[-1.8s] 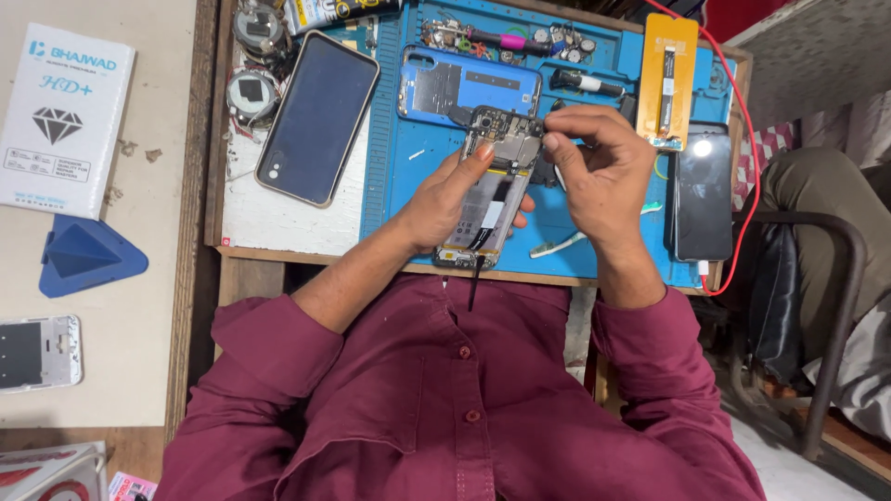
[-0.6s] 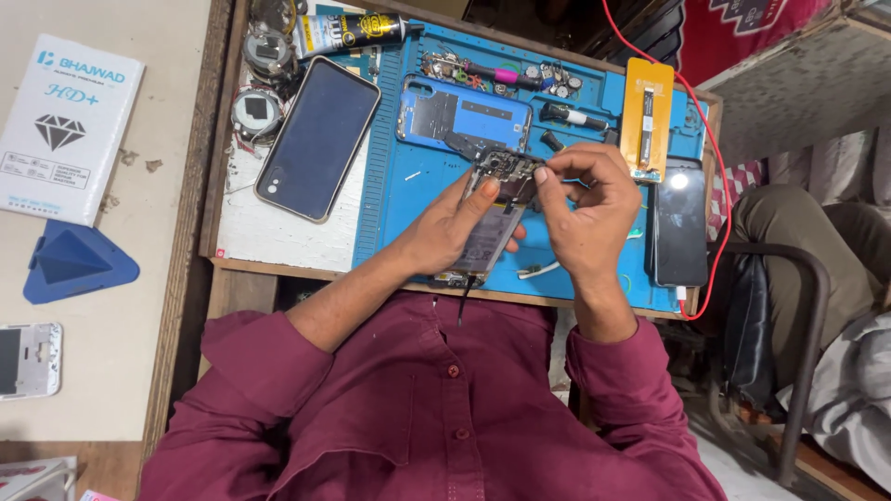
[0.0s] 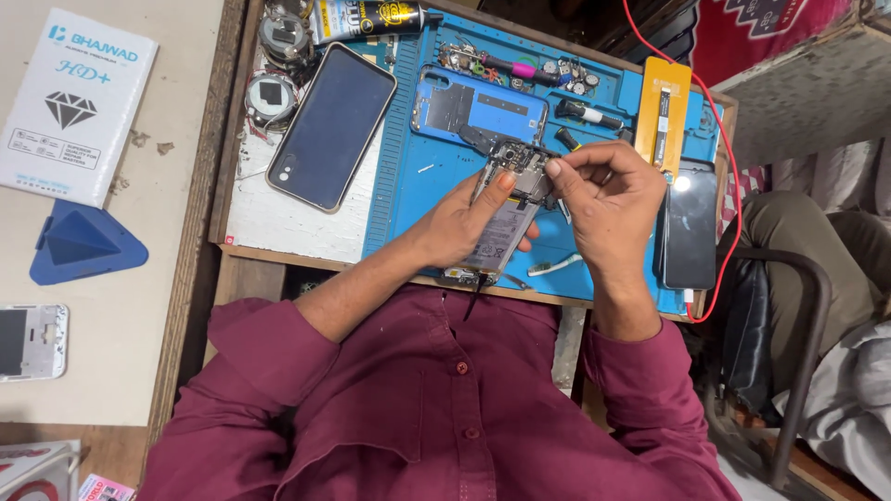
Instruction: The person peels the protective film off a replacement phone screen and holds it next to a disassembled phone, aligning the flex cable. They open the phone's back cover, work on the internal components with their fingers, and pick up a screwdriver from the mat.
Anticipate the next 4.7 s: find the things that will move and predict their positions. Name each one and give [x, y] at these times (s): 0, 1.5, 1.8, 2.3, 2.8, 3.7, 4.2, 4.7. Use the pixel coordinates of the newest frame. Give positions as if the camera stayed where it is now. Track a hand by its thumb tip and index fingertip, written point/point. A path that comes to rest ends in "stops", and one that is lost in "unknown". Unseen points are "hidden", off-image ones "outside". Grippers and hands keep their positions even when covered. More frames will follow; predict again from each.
left hand: [505, 175]/[533, 189] [496, 166]/[524, 169] [497, 161]/[528, 171] [490, 157]/[529, 189] [487, 156]/[534, 185] [473, 148]/[532, 193] [480, 153]/[537, 185] [494, 165]/[533, 185]
right hand: [555, 163]/[568, 161] [551, 168]/[563, 161] [549, 165]/[563, 158] [553, 169]/[559, 152] [548, 167]/[555, 148] [534, 194]/[550, 149] [535, 205]/[568, 157] [536, 208]/[561, 158]

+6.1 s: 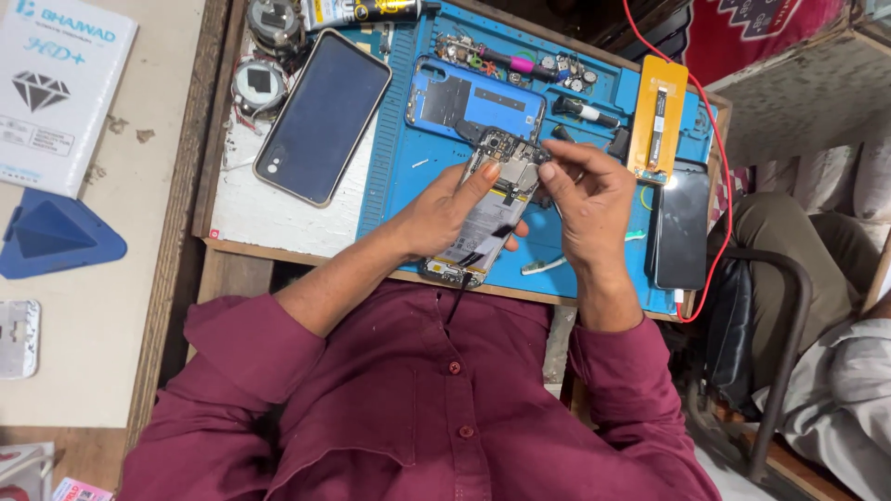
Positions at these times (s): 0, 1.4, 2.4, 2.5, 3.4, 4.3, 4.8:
disassembled phone with film-covered screen: [487, 209] [499, 210] [500, 207] [498, 209] [486, 195] [509, 204] [513, 207]
left hand: [492, 160]/[526, 183] [514, 169]/[536, 129] [501, 177]/[514, 127] [497, 168]/[513, 123] [468, 165]/[515, 164] [477, 151]/[530, 148] [491, 156]/[526, 150]
right hand: [540, 169]/[549, 143] [545, 147]/[555, 133] [526, 208]/[520, 182] [527, 202]/[518, 177] [498, 216]/[504, 178] [482, 253]/[520, 175] [495, 248]/[522, 176]

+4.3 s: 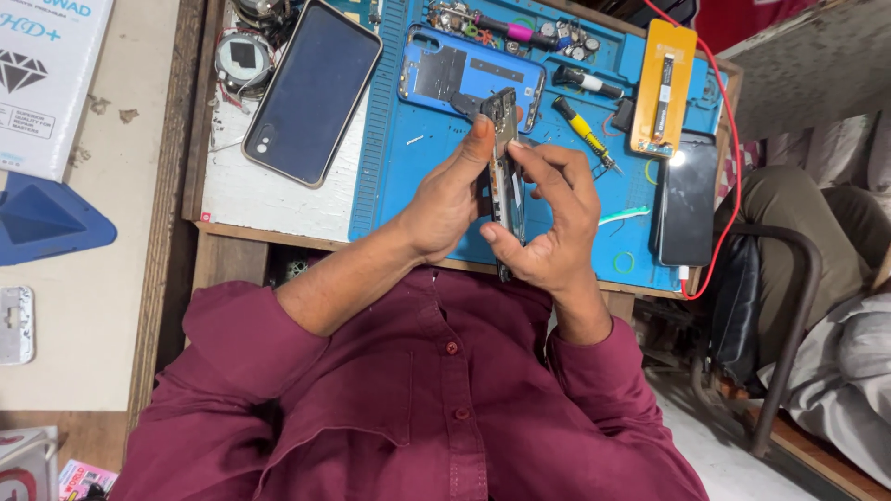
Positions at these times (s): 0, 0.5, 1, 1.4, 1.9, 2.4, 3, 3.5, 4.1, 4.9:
disassembled phone with film-covered screen: [505, 178] [509, 181] [507, 168] [502, 169] [501, 172] [493, 158] [500, 170] [482, 175] [485, 177] [478, 166]
left hand: [471, 123]/[527, 119] [485, 127]/[523, 121] [487, 130]/[514, 110] [480, 133]/[510, 109] [458, 156]/[515, 117] [458, 136]/[496, 102] [486, 128]/[494, 69] [480, 139]/[483, 82] [475, 128]/[466, 89] [498, 126]/[473, 96]
right hand: [478, 229]/[516, 147] [491, 224]/[518, 148] [498, 213]/[516, 144] [484, 209]/[510, 152] [476, 223]/[512, 158] [478, 205]/[505, 139] [499, 215]/[513, 172] [495, 217]/[501, 171] [505, 172]/[495, 153] [508, 161]/[506, 161]

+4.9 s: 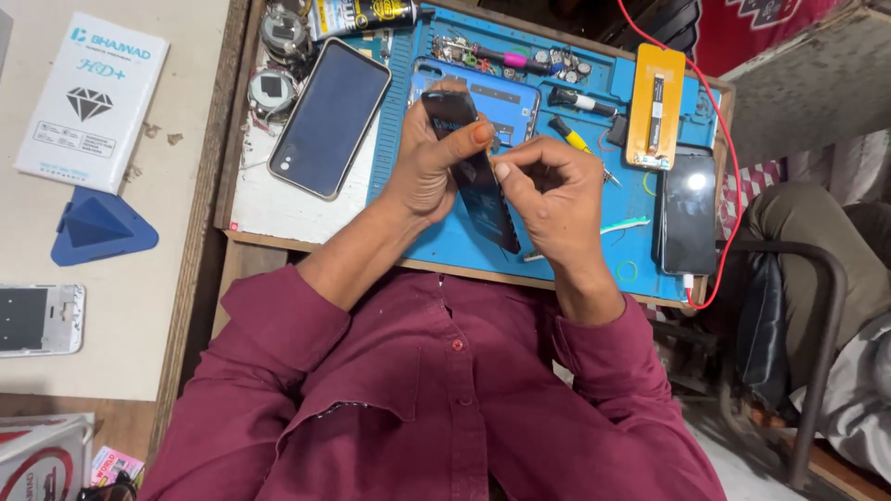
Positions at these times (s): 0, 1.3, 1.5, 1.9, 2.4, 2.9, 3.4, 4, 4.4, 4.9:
left hand: [487, 133]/[466, 109] [470, 124]/[454, 108] [476, 120]/[462, 105] stops
right hand: [501, 166]/[499, 166] [484, 165]/[486, 167] stops

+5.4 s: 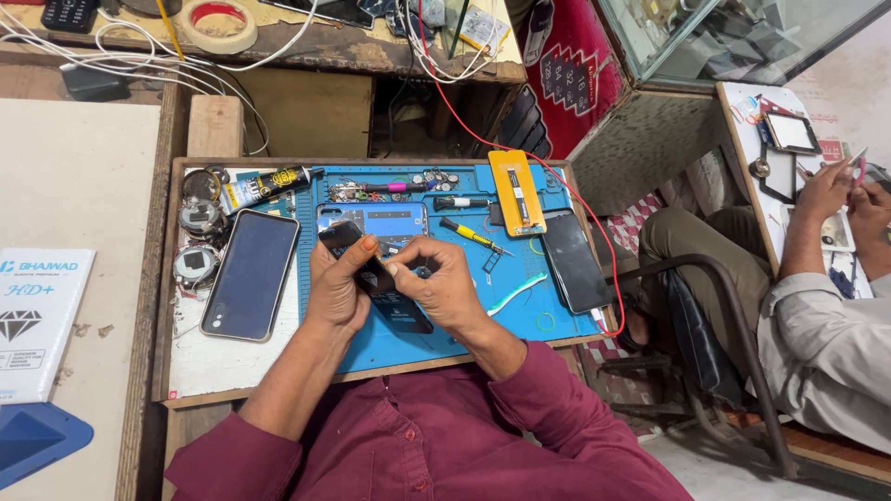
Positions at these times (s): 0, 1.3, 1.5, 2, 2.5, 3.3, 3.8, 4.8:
disassembled phone with film-covered screen: [376, 278] [369, 271] [371, 270] [405, 259] [394, 259] [366, 246] [357, 240] [373, 249]
left hand: [374, 240]/[359, 237] [370, 234]/[356, 230] [373, 232]/[355, 222] [338, 219]/[374, 206] [341, 237]/[406, 221] [308, 224]/[376, 210] [298, 225]/[367, 208] [319, 223]/[386, 212]
right hand: [390, 268]/[391, 269] [390, 290]/[388, 259] [390, 295]/[394, 271] [427, 273]/[422, 267] [415, 271]/[406, 264] [405, 261]/[394, 260] [384, 315]/[381, 301] [390, 295]/[378, 282]

